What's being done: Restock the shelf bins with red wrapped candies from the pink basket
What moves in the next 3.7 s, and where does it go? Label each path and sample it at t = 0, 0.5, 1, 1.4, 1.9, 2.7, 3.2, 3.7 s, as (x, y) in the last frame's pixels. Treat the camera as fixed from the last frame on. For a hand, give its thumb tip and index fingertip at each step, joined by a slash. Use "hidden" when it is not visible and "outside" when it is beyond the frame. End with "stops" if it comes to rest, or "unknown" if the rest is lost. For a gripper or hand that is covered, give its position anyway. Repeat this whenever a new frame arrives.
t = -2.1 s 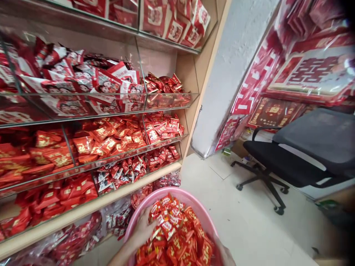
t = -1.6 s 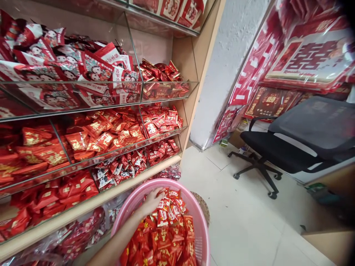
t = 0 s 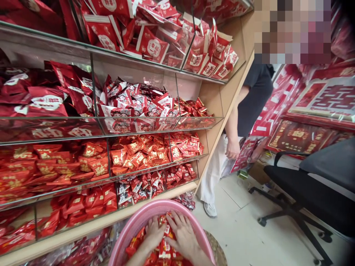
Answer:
left hand: (163, 222)/(158, 216) (167, 221)/(159, 212) (163, 212)/(170, 211) (156, 216)/(158, 213) (154, 223)/(158, 221) (173, 220)/(169, 215) (169, 216)/(170, 217) (160, 210)/(161, 211)
right hand: (166, 239)/(166, 215) (170, 236)/(169, 213) (165, 234)/(163, 215) (162, 232)/(159, 225) (162, 233)/(163, 228) (169, 234)/(164, 220) (167, 233)/(164, 221) (167, 234)/(165, 225)

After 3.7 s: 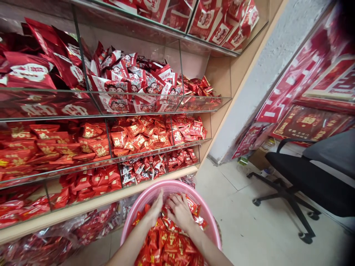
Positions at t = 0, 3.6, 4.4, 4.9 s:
red wrapped candy: hidden (186, 131) (193, 150) (171, 193)
left hand: (162, 190)/(163, 191) (186, 212)/(179, 199) (187, 213)/(175, 201) (188, 216)/(179, 205)
right hand: (168, 210)/(166, 203) (183, 133)/(185, 124) (199, 155)/(197, 153) (176, 188)/(173, 193)

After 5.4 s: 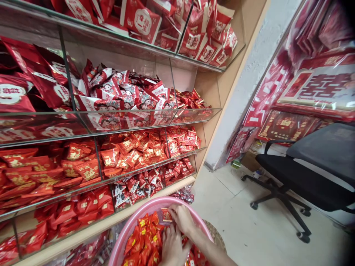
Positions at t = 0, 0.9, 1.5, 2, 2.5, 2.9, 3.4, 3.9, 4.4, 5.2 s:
red wrapped candy: hidden (172, 147) (173, 147) (177, 197) (171, 215) (167, 216) stops
red wrapped candy: hidden hidden hidden hidden hidden hidden hidden hidden (197, 136) (174, 215)
left hand: (189, 240)/(180, 226) (187, 238)/(178, 224) (188, 238)/(178, 224) (190, 237)/(180, 225) (187, 235)/(178, 223) (185, 235)/(176, 223) (180, 228)/(176, 226) (179, 228)/(176, 226) (180, 229)/(176, 223) (188, 241)/(177, 224)
right hand: (171, 210)/(169, 217) (170, 148)/(167, 139) (171, 143)/(172, 139) (182, 189)/(181, 183) (175, 210)/(169, 210) (177, 209)/(172, 209) (195, 146)/(191, 143) (197, 139)/(192, 135) (200, 133)/(196, 129) (175, 210)/(175, 210)

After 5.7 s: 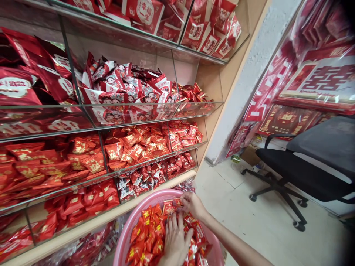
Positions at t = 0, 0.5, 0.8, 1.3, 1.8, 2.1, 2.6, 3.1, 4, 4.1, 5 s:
red wrapped candy: hidden hidden hidden (192, 131) (194, 133) (193, 133) (182, 164) (176, 202) (173, 205) stops
right hand: (181, 199)/(182, 202) (181, 202)/(180, 206) (187, 173)/(184, 176) (195, 139)/(192, 138) (197, 133)/(195, 136) (197, 132)/(194, 131) (190, 164)/(187, 163) (182, 197)/(181, 202) (178, 211)/(179, 215) (177, 211)/(179, 216) (182, 143)/(189, 136)

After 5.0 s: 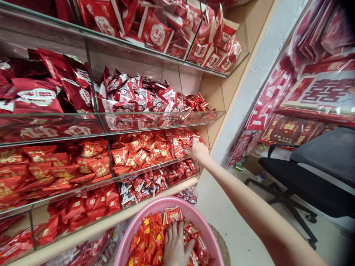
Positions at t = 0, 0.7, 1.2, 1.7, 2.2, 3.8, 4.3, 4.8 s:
red wrapped candy: (194, 142) (195, 152) (181, 212) (175, 213) (171, 214) (172, 215) hidden hidden
red wrapped candy: hidden hidden hidden hidden hidden (192, 168) (175, 221) (168, 218)
right hand: (185, 149)/(192, 143) (199, 158)/(204, 154) (184, 220)/(186, 212) (177, 218)/(177, 213) (174, 214)/(176, 212) (200, 174)/(199, 178) (183, 223)/(181, 228) (202, 228)/(198, 226)

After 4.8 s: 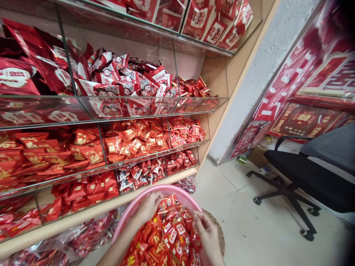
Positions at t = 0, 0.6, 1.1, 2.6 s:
red wrapped candy: hidden hidden (178, 139) (177, 187)
left hand: (161, 199)/(163, 203) (148, 190)/(152, 187) (146, 195)/(151, 190) (147, 194)/(150, 191)
right hand: (195, 215)/(191, 214) (197, 207)/(194, 206) (185, 143)/(180, 141) (179, 179)/(180, 181)

